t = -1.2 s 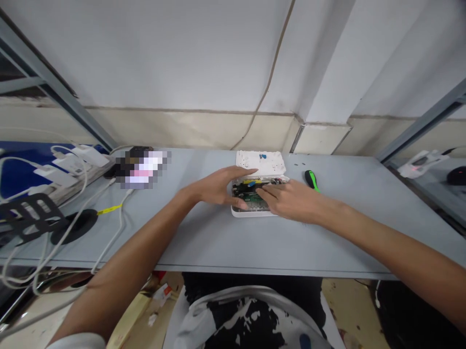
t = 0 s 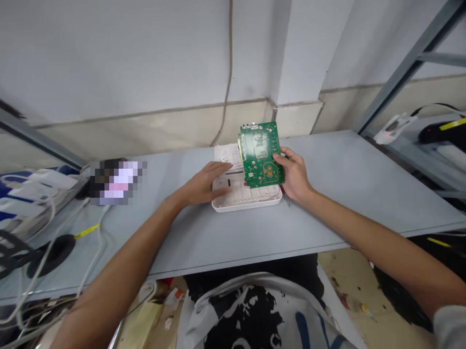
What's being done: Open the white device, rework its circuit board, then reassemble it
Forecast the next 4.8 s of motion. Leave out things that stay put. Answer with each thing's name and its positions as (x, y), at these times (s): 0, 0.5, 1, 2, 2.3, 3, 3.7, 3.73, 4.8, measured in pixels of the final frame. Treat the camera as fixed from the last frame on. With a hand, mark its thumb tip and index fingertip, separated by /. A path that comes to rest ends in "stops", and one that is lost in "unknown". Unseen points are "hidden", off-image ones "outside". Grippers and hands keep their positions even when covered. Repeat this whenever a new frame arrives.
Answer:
green circuit board: (261, 154) (265, 158) (265, 157) (233, 177) (241, 184) (234, 182) (234, 184) (234, 184) (245, 186)
left hand: (231, 190)/(235, 167) (228, 182)/(232, 166) (222, 175)/(231, 167) (224, 168)/(232, 162) (221, 181)/(228, 165) (212, 173)/(218, 164) (211, 173)/(219, 166) (212, 173)/(219, 166) (225, 178)/(230, 168)
right hand: (272, 155)/(273, 151) (273, 162)/(273, 157) (269, 160)/(275, 153) (254, 185)/(243, 185) (262, 173)/(259, 176) (266, 183)/(265, 186) (264, 175)/(263, 177) (266, 177)/(265, 177) (261, 175)/(258, 168)

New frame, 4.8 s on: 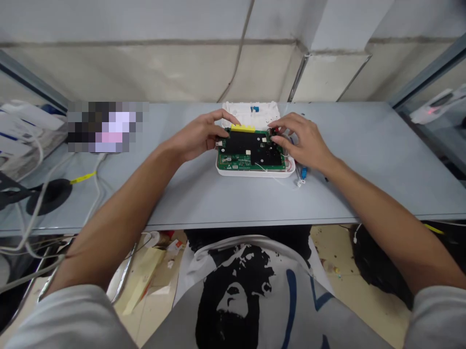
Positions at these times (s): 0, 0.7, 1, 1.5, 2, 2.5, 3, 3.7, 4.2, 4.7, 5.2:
left hand: (230, 136)/(237, 125) (231, 139)/(236, 136) (229, 161)/(224, 158) (229, 156)/(223, 162) (227, 157)/(221, 164) (232, 161)/(236, 147) (229, 165)/(241, 138) (233, 160)/(237, 165) (233, 160)/(243, 163) (232, 159)/(246, 149) (232, 168)/(243, 131)
right hand: (271, 138)/(268, 130) (271, 140)/(267, 138) (269, 141)/(269, 140) (269, 139)/(271, 143) (270, 142)/(272, 147) (272, 141)/(275, 146) (269, 141)/(271, 146) (268, 138)/(270, 143) stops

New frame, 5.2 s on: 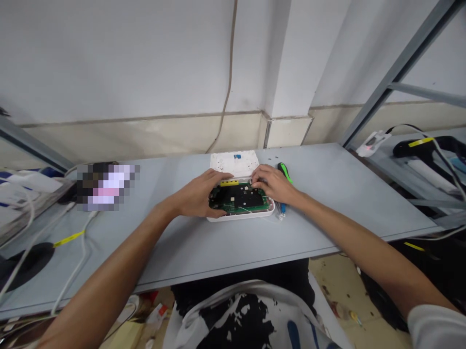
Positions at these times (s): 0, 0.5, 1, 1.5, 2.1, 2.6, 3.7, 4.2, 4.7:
left hand: (224, 212)/(232, 179) (224, 212)/(231, 183) (226, 214)/(232, 185) (227, 215)/(230, 186) (228, 219)/(231, 189) (228, 220)/(231, 189) (229, 213)/(228, 187) (225, 200)/(225, 184) (219, 208)/(216, 208)
right hand: (251, 183)/(254, 187) (252, 182)/(253, 187) (241, 183)/(246, 182) (225, 185)/(233, 181) (230, 186)/(236, 188) (251, 201)/(245, 187) (275, 196)/(272, 206) (257, 187)/(249, 191) (253, 186)/(255, 186)

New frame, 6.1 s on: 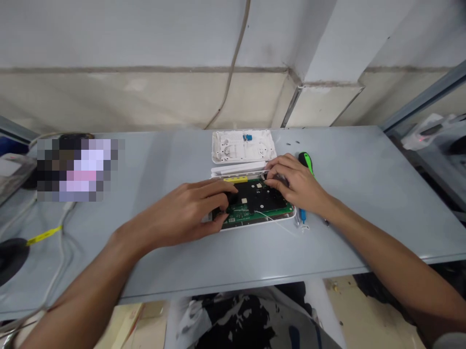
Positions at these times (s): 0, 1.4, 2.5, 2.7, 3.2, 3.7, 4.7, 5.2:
green circuit board: (253, 201) (267, 223) (262, 198) (262, 196) (258, 187) (255, 186) (261, 176) (259, 167)
white device housing with antennas: (253, 200) (259, 216) (256, 193) (257, 190) (249, 181) (249, 181) (255, 179) (252, 177)
left hand: (224, 211)/(224, 216) (251, 226)/(248, 230) (238, 168)/(237, 164) (233, 165)/(236, 161) (224, 161)/(228, 158) (233, 165)/(230, 156) (256, 191)/(239, 165) (261, 197)/(239, 169)
right hand: (266, 179)/(268, 184) (271, 222)/(295, 185) (279, 201)/(294, 160) (284, 199)/(292, 156) (282, 194)/(285, 160) (279, 190)/(281, 158) (275, 176)/(281, 157) (279, 160)/(274, 151)

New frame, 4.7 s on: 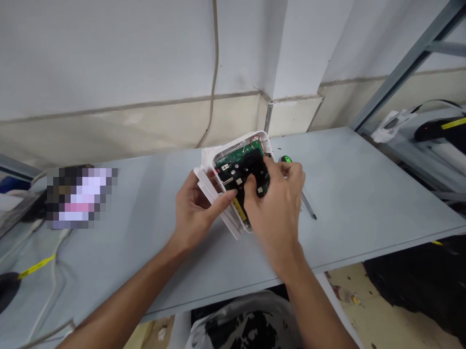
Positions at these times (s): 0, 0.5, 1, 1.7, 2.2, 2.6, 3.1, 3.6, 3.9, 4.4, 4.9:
green circuit board: (243, 179) (240, 171) (237, 169) (245, 192) (242, 186) (239, 187) (236, 188) (236, 192) (233, 188) (227, 184) (225, 182)
white device housing with antennas: (239, 182) (235, 181) (231, 182) (242, 191) (239, 187) (235, 185) (234, 187) (233, 191) (230, 189) (223, 184) (222, 185)
left hand: (237, 191)/(221, 171) (242, 195)/(222, 175) (242, 201)/(223, 181) (227, 185)/(219, 167) (226, 183)/(218, 169) (222, 180)/(214, 165) (219, 176)/(214, 163) (213, 176)/(209, 161) (210, 175)/(205, 162) (204, 170)/(198, 162) (207, 172)/(198, 165)
right hand: (254, 177)/(259, 160) (255, 162)/(252, 156) (249, 150)/(253, 152) (270, 160)/(259, 157) (265, 190)/(266, 173) (257, 186)/(261, 167) (259, 182)/(257, 159) (261, 175)/(259, 156) (257, 170)/(255, 155) (254, 173)/(247, 153) (250, 183)/(248, 158)

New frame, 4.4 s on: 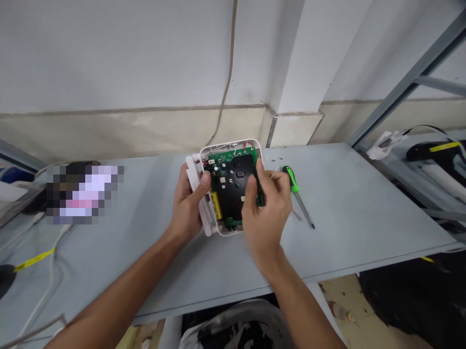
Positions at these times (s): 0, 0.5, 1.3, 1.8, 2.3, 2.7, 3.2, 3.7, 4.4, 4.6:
green circuit board: (234, 188) (232, 187) (225, 191) (237, 197) (236, 196) (229, 202) (227, 217) (234, 219) (240, 218) (239, 218)
white device housing with antennas: (230, 188) (229, 189) (224, 191) (237, 197) (236, 196) (228, 202) (228, 217) (235, 219) (241, 216) (240, 217)
left hand: (214, 173)/(208, 166) (217, 176)/(208, 169) (226, 184)/(204, 169) (235, 194)/(216, 171) (234, 192)/(216, 169) (226, 195)/(216, 166) (235, 200)/(233, 191) (247, 180)/(234, 193) (234, 188)/(236, 188) (235, 188)/(238, 188)
right hand: (261, 179)/(254, 161) (255, 189)/(254, 165) (254, 189)/(241, 180) (251, 163)/(251, 156) (244, 191)/(249, 167) (247, 197)/(251, 189) (283, 211)/(276, 220) (263, 218)/(257, 222) (269, 212)/(253, 209) (259, 216)/(247, 214)

